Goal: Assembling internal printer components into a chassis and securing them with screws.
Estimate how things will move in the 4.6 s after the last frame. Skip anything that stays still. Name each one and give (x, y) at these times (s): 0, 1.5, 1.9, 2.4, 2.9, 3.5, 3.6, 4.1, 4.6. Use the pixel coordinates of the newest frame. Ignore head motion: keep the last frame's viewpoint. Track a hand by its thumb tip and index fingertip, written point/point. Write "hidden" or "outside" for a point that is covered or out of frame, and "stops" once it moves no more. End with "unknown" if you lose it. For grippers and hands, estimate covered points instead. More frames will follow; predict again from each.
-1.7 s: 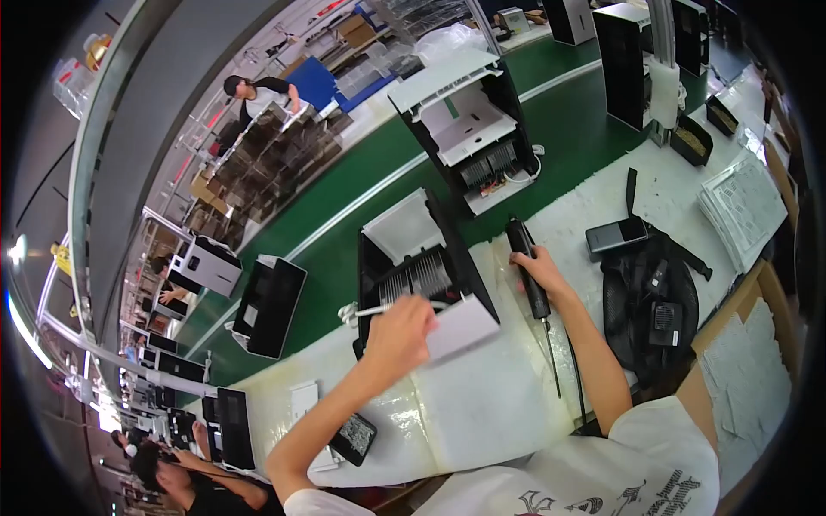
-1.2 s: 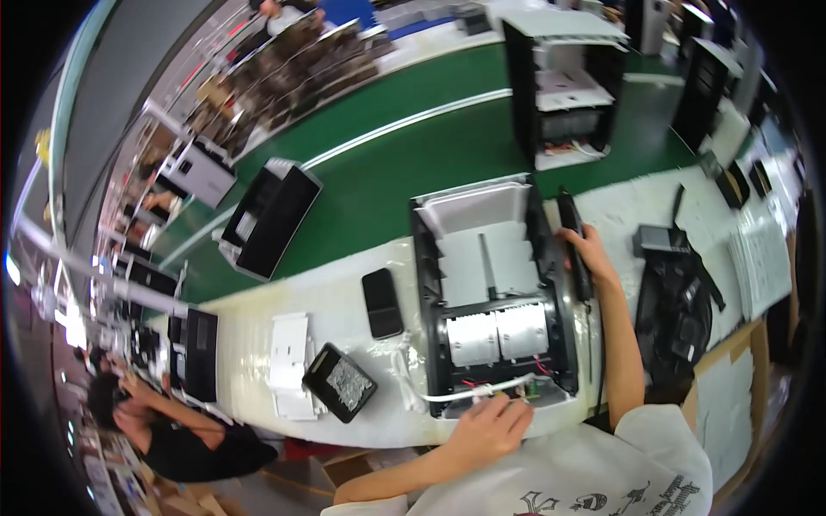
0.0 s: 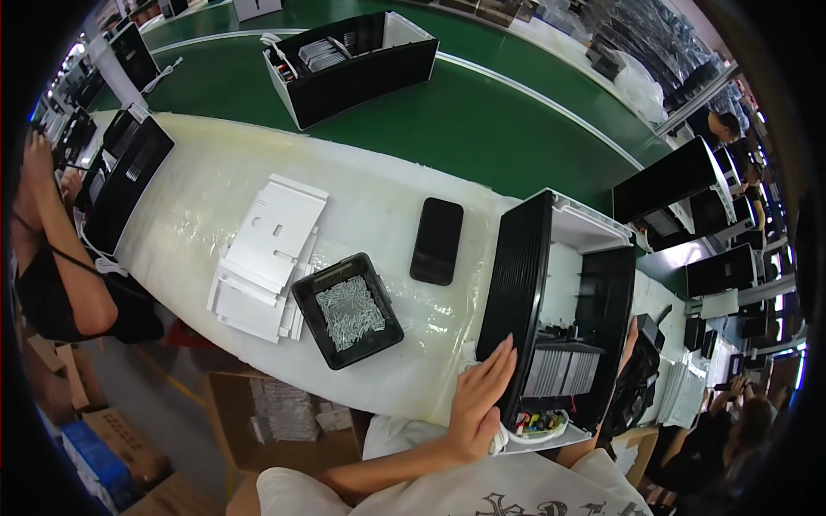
white plastic divider panel: (275, 235) (275, 235) (275, 235) (275, 235) (275, 235) (258, 152) (335, 154) (616, 195) (617, 256)
white bundled power cord: (516, 436) (635, 412) (617, 405) (610, 402) (596, 406) stops
left hand: (504, 406)/(511, 352) (575, 413)/(588, 398) (558, 414)/(564, 406) (558, 410)/(563, 405) (257, 293)/(259, 275) (186, 179)/(197, 174) (236, 167)/(250, 153) (550, 233)/(549, 200) (517, 294)/(510, 231)
right hand: (631, 315)/(604, 301) (587, 400)/(589, 393) (578, 401)/(581, 393) (575, 396)/(574, 390) (589, 429)/(572, 433) (644, 391)/(634, 388) (625, 365)/(629, 352) (631, 302)/(638, 245) (646, 286)/(651, 261)

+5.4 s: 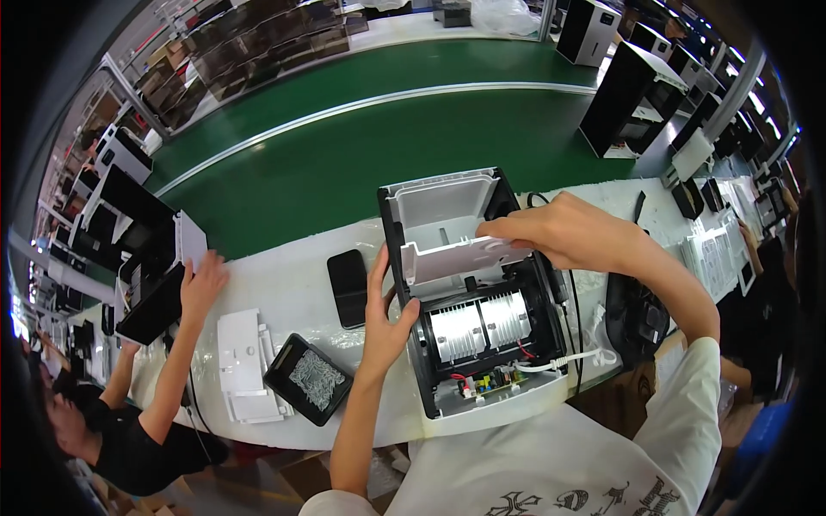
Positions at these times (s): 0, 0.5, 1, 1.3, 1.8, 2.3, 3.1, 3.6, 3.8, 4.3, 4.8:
black electric screwdriver: (552, 277) (552, 277) (552, 277) (541, 255) (687, 214) (705, 404) (699, 412) (655, 424) (646, 420) (669, 424) (628, 437)
left hand: (415, 303)/(385, 250) (413, 303)/(383, 252) (308, 358)/(309, 352) (311, 386)/(308, 381) (307, 373)/(304, 367) (464, 387)/(474, 384) (489, 373)/(495, 345) (480, 371)/(491, 352) (477, 375)/(488, 358) (471, 368)/(478, 358) (468, 366)/(474, 358)
right hand: (534, 244)/(490, 230) (519, 253)/(479, 241) (543, 230)/(537, 193) (528, 252)/(540, 212) (662, 198)/(691, 169) (746, 432)/(758, 402) (736, 461)/(751, 417) (627, 467)/(670, 395) (628, 457)/(664, 391) (654, 455)/(690, 386) (604, 455)/(636, 399)

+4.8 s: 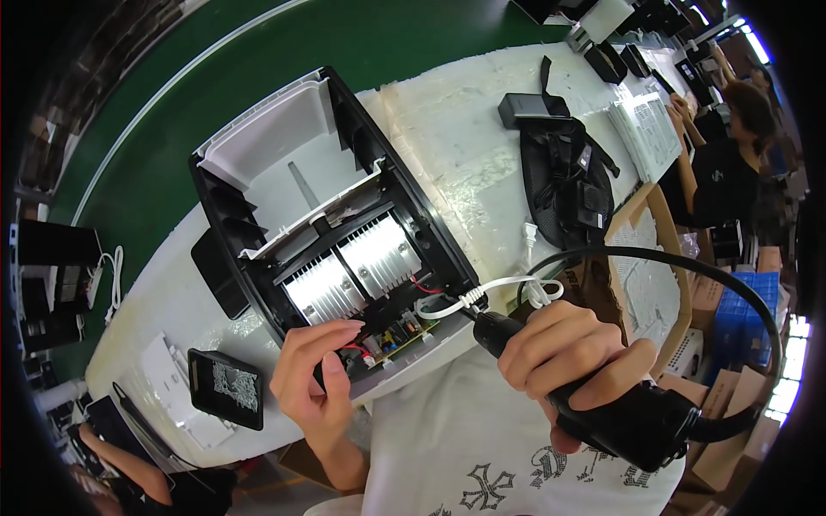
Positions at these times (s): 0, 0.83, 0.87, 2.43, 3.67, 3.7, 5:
black electric screwdriver: (587, 387) (588, 377) (591, 378) (699, 429) (603, 382) (602, 383) (689, 408)
left hand: (337, 347)/(345, 331) (340, 348)/(349, 336) (340, 349)/(349, 335) (456, 367)/(467, 352) (243, 389)/(238, 384) (243, 388)/(238, 385) (335, 428)/(330, 409)
right hand: (545, 458)/(583, 387) (558, 455)/(593, 375) (558, 452)/(594, 372) unknown

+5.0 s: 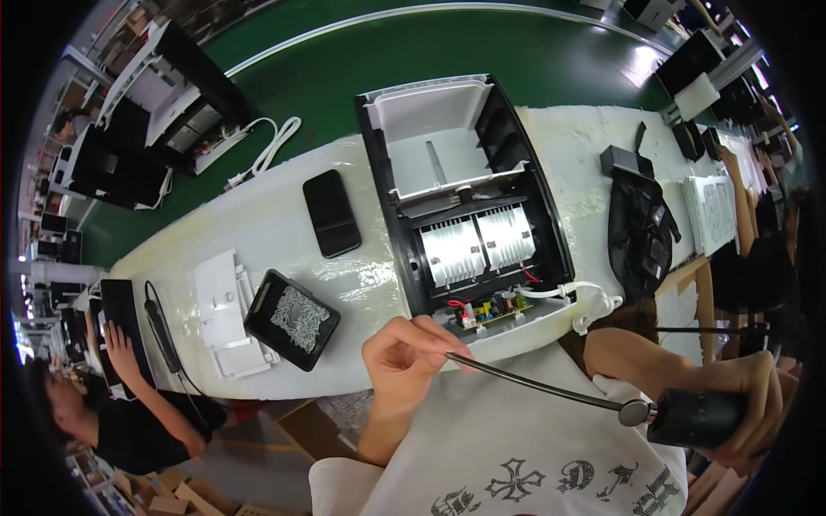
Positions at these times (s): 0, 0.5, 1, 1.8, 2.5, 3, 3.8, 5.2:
black electric screwdriver: (710, 418) (650, 412) (562, 399) (544, 414) (518, 410) (486, 410) (703, 368) (698, 92)
left hand: (444, 356)/(435, 344) (422, 315)/(430, 283) (413, 308)/(438, 285) (411, 313)/(435, 287) (412, 308)/(437, 286) (302, 312)/(302, 300) (308, 323)/(306, 323) (451, 236)/(447, 197)

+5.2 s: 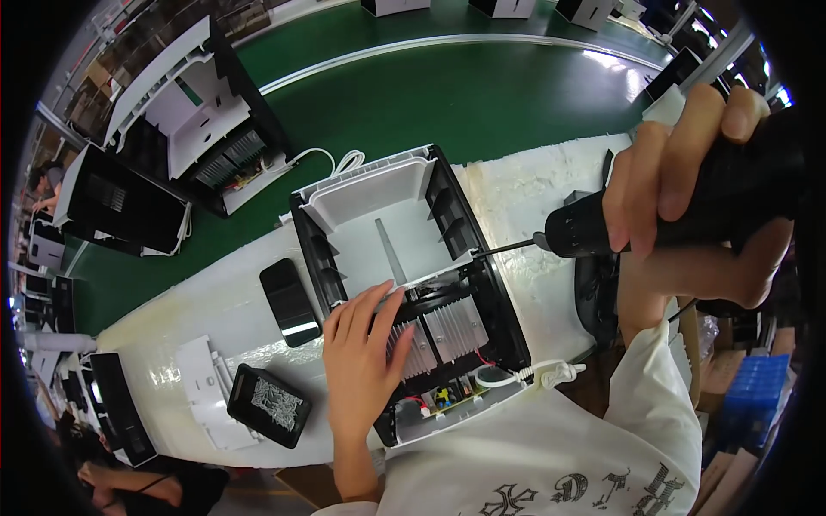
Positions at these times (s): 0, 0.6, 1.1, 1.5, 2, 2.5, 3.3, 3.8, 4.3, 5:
black and white printer chassis: (407, 294) (407, 294) (407, 294) (407, 294) (403, 296) (399, 312) (434, 333) stops
black electric screwdriver: (671, 206) (569, 179) (559, 186) (573, 172) (703, 209) (654, 354) (654, 418) (657, 399) (660, 376) (656, 384)
left hand: (407, 331)/(398, 296) (400, 336)/(397, 299) (405, 334)/(398, 295) (398, 333)/(397, 299) (384, 364)/(322, 320) (363, 400)/(313, 328) (281, 331)/(286, 314) (285, 418)/(279, 418) (283, 415)/(277, 411) (406, 431)/(391, 423)
right hand: (753, 321)/(753, 172) (565, 210)/(551, 148) (549, 226)/(527, 178) (541, 219)/(515, 196) (793, 264)/(760, 187) (671, 390)/(663, 334) (673, 464)/(689, 424) unknown

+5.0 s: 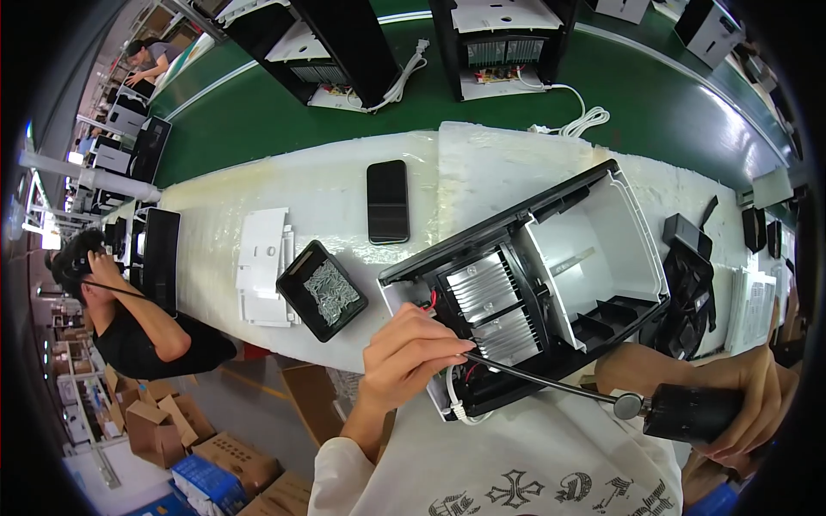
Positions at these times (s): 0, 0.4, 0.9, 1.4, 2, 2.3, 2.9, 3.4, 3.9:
black electric screwdriver: (710, 415) (711, 422) (711, 173) (599, 135) (586, 144) (577, 149) (574, 149) (566, 141) (555, 144)
left hand: (469, 358)/(466, 340) (479, 356)/(476, 336) (446, 283)/(458, 266) (447, 281)/(454, 276) (450, 283)/(457, 273) stops

